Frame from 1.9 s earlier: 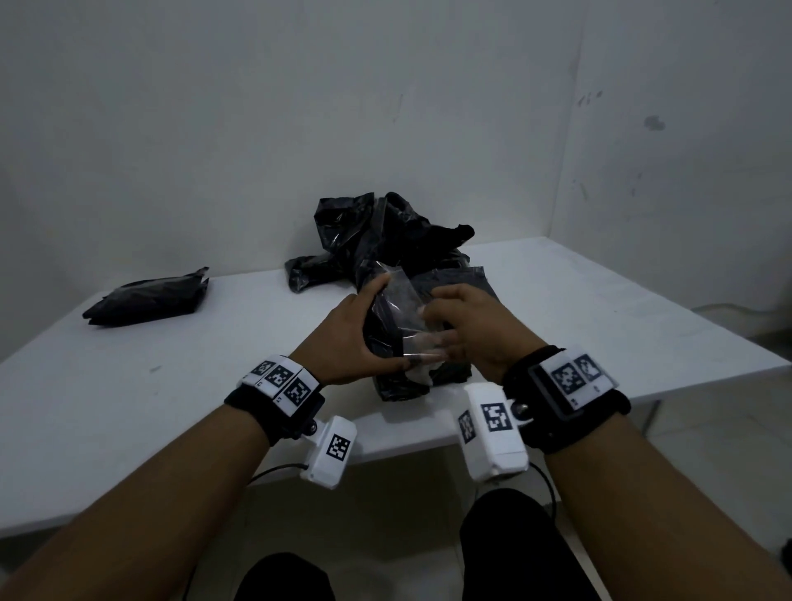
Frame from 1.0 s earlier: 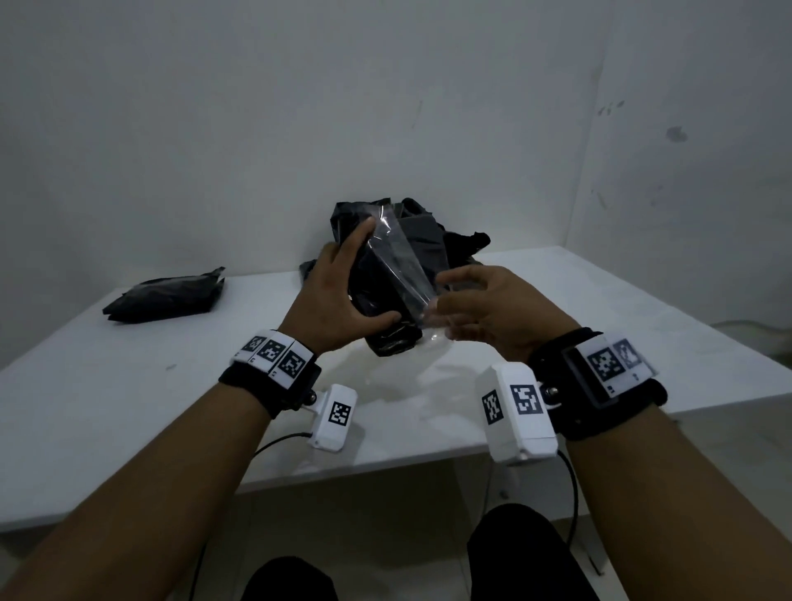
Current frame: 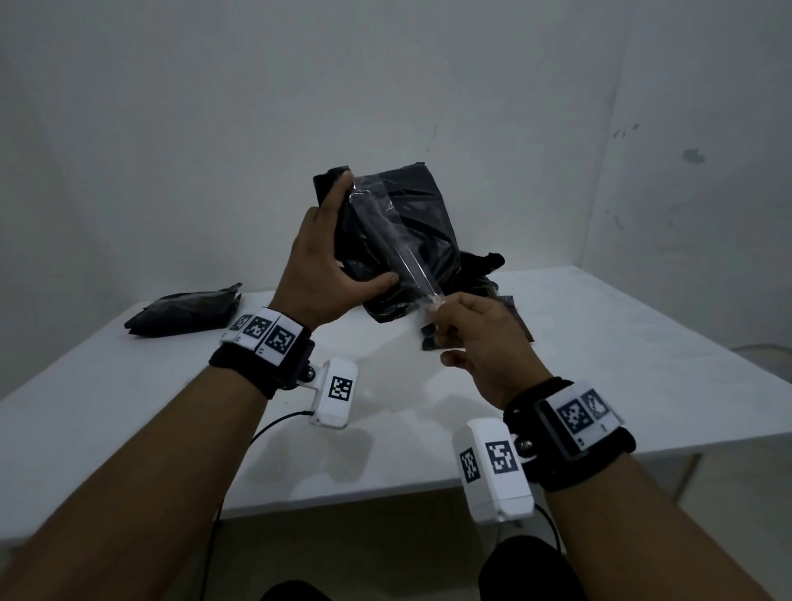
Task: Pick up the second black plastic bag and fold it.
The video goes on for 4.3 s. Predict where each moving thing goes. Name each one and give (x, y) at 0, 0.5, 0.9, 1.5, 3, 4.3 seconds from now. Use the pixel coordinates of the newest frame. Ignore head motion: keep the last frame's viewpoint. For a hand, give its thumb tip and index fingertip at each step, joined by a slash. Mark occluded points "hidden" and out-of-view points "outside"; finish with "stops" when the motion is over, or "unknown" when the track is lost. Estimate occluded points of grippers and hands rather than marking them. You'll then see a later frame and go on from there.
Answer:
black plastic bag package: (394, 238) (403, 233) (405, 232) (391, 222) (368, 271) (317, 298)
strip of clear tape: (396, 245) (395, 241) (395, 241) (373, 237) (372, 294) (316, 310)
left hand: (395, 277)/(343, 177) (404, 271)/(343, 177) (384, 248)/(340, 178) (377, 256)/(312, 202) (318, 258)/(348, 270) (258, 276)/(289, 302)
right hand: (431, 313)/(435, 321) (427, 307)/(420, 314) (429, 297)/(415, 294) (408, 268)/(405, 265) (421, 268)/(394, 279) (343, 293)/(338, 304)

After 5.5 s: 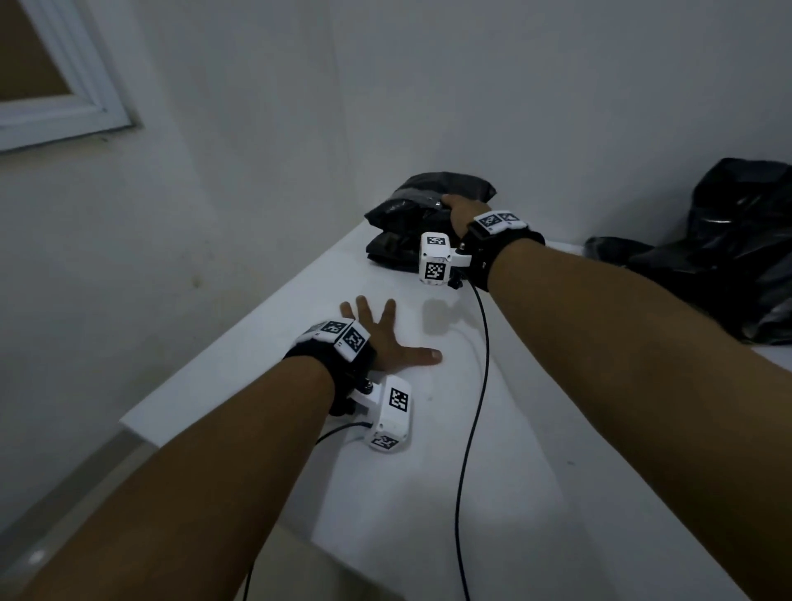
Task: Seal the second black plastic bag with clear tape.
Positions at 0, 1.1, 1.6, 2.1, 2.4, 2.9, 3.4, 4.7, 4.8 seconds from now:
black plastic bag package: (427, 202) (464, 231) stops
left hand: (435, 359)/(387, 300) (528, 378)/(475, 314) (704, 435)/(627, 343) (703, 435)/(629, 344) (692, 412)/(633, 345) (745, 291)/(734, 306) (700, 318)/(712, 331) outside (787, 395)/(740, 332)
right hand: (454, 213)/(446, 198) (646, 315)/(651, 332) outside outside outside outside outside outside outside

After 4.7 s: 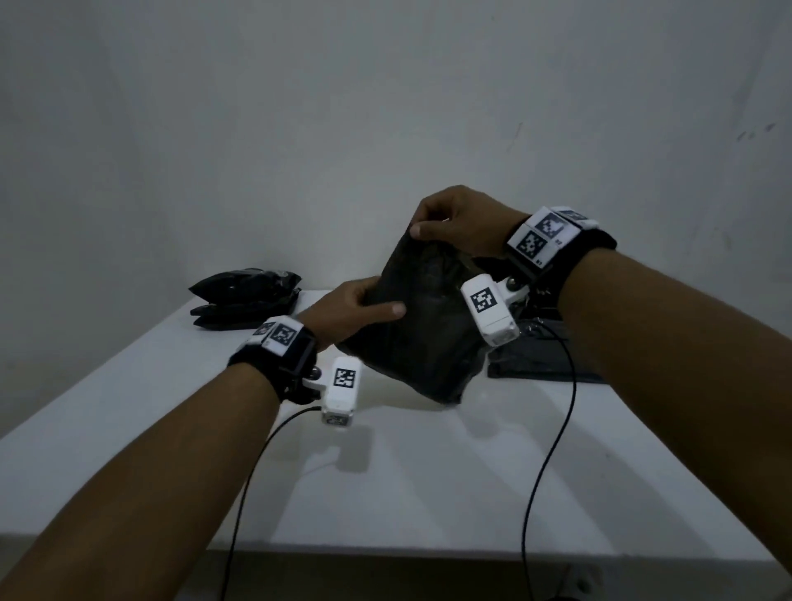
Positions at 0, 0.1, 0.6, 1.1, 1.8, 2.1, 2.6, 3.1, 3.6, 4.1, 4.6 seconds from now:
flat black plastic bag: (418, 317) (420, 313) (441, 301) (431, 319) (407, 269) (414, 282) (415, 306) (408, 323) (409, 326) (418, 306) (429, 318)
left hand: (409, 307)/(408, 293) (385, 331)/(387, 312) (371, 331)/(376, 324) (395, 330)/(393, 304) (374, 300)/(378, 291) (354, 230)/(347, 228) (406, 243)/(405, 249) (403, 243)/(402, 250) (407, 226)/(397, 218) (364, 305)/(375, 304) (367, 286)/(378, 279)
right hand: (413, 230)/(415, 236) (424, 224)/(425, 229) (444, 216)/(444, 222) (425, 232)/(427, 238) (448, 323)/(449, 308) (461, 326)/(467, 313) (459, 332)/(475, 316) (467, 320)/(471, 308) (433, 286)/(444, 281) (464, 266)/(470, 262) (488, 250)/(496, 256)

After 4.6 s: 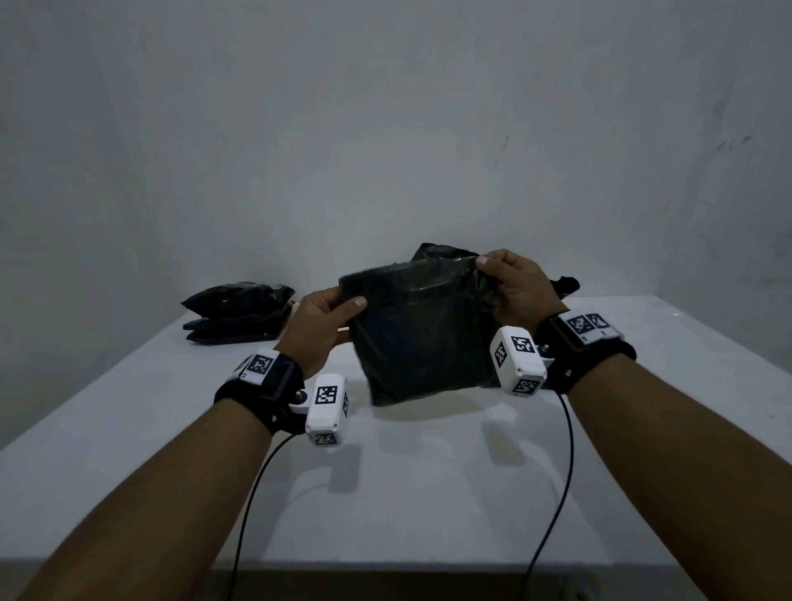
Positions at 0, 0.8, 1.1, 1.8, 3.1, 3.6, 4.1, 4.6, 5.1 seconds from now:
flat black plastic bag: (421, 330) (402, 325) (409, 317) (433, 323) (430, 369) (425, 368) (427, 368) (428, 372) (429, 362)
left hand: (359, 299)/(370, 291) (352, 280)/(362, 273) (355, 270)/(366, 263) (402, 332)/(405, 327) (372, 350)/(377, 344) (367, 351)/(368, 341) (379, 345)/(380, 340) (377, 354)/(382, 350) (369, 363)/(373, 347)
right hand: (477, 261)/(485, 267) (470, 279)/(463, 289) (447, 313)/(442, 307) (472, 317)/(466, 306) (485, 316)/(477, 321) (482, 333)/(482, 318) (484, 340)/(482, 326) (486, 340)/(483, 330) (481, 329)/(481, 333)

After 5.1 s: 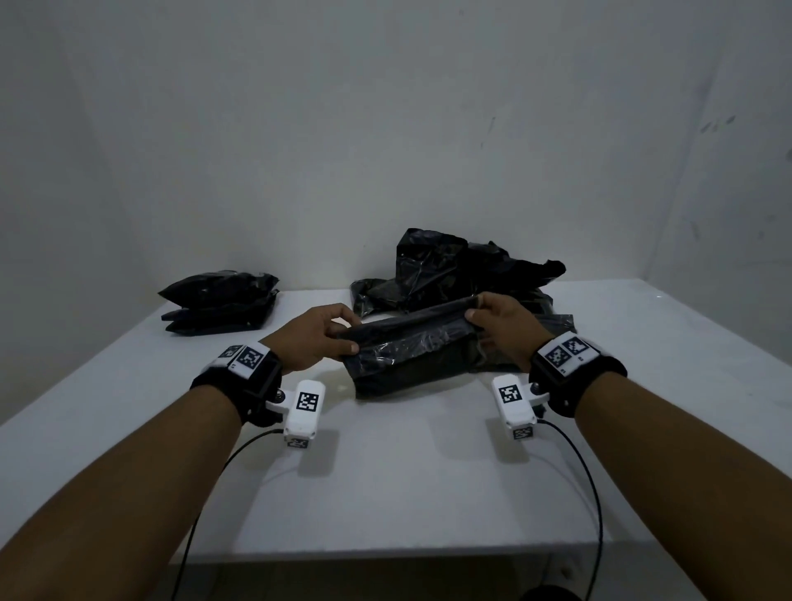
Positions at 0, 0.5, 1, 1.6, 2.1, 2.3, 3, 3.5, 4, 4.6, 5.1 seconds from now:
flat black plastic bag: (415, 348) (415, 353) (411, 305) (417, 325) (425, 325) (434, 324) (502, 334) (668, 410) (765, 463) outside outside
left hand: (353, 351)/(357, 334) (395, 356)/(431, 311) (393, 322)/(403, 265) (396, 389)/(401, 262) (403, 390)/(401, 265) (410, 388)/(412, 264) (498, 389)/(491, 277) (639, 476)/(658, 347) (732, 528)/(754, 393) outside outside
right hand: (466, 314)/(466, 318) (441, 289)/(443, 291) (452, 308)/(436, 321) (442, 338)/(430, 328) (452, 338)/(438, 324) (462, 335)/(447, 323) (543, 342)/(531, 338) outside outside outside outside

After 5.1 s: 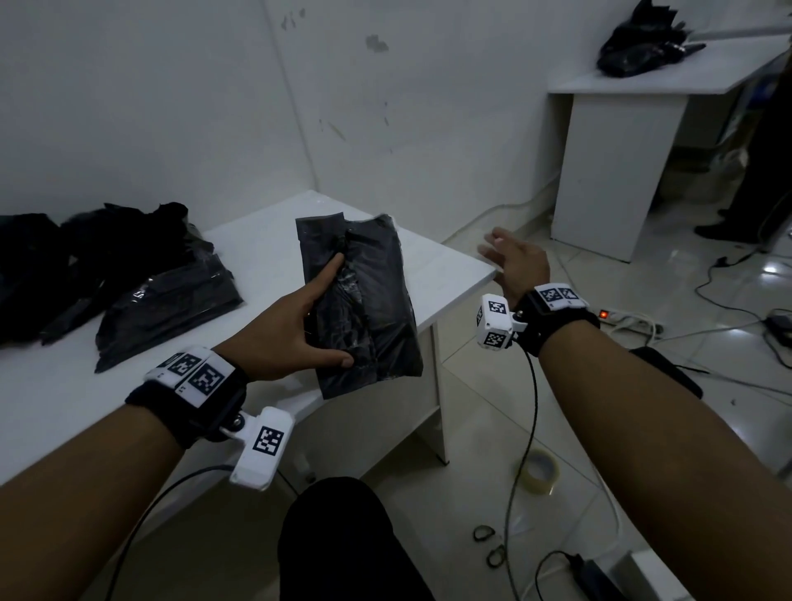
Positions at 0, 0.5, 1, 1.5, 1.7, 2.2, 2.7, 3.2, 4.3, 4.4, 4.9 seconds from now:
flat black plastic bag: (361, 302) (324, 303) (307, 303) (286, 306) (258, 311) (154, 342) (92, 362) (57, 379) (29, 374) (16, 367) outside
strip of clear tape: hidden (475, 228) (463, 221) (441, 173) (401, 161) (129, 237) (7, 282) outside outside outside outside
left hand: (354, 357)/(340, 251) (319, 362)/(300, 249) (304, 364)/(280, 249) (282, 370)/(256, 252) (258, 376)/(224, 255) (161, 412)/(106, 286) (106, 432)/(34, 308) (89, 430)/outside (67, 423)/outside (64, 417)/outside (44, 397)/outside
right hand: (496, 243)/(491, 236) (476, 219)/(480, 202) (459, 239)/(463, 189) (430, 203)/(445, 137) (394, 197)/(403, 120) (159, 273)/(106, 178) (21, 320)/outside outside outside/(3, 301) outside outside/(34, 301)

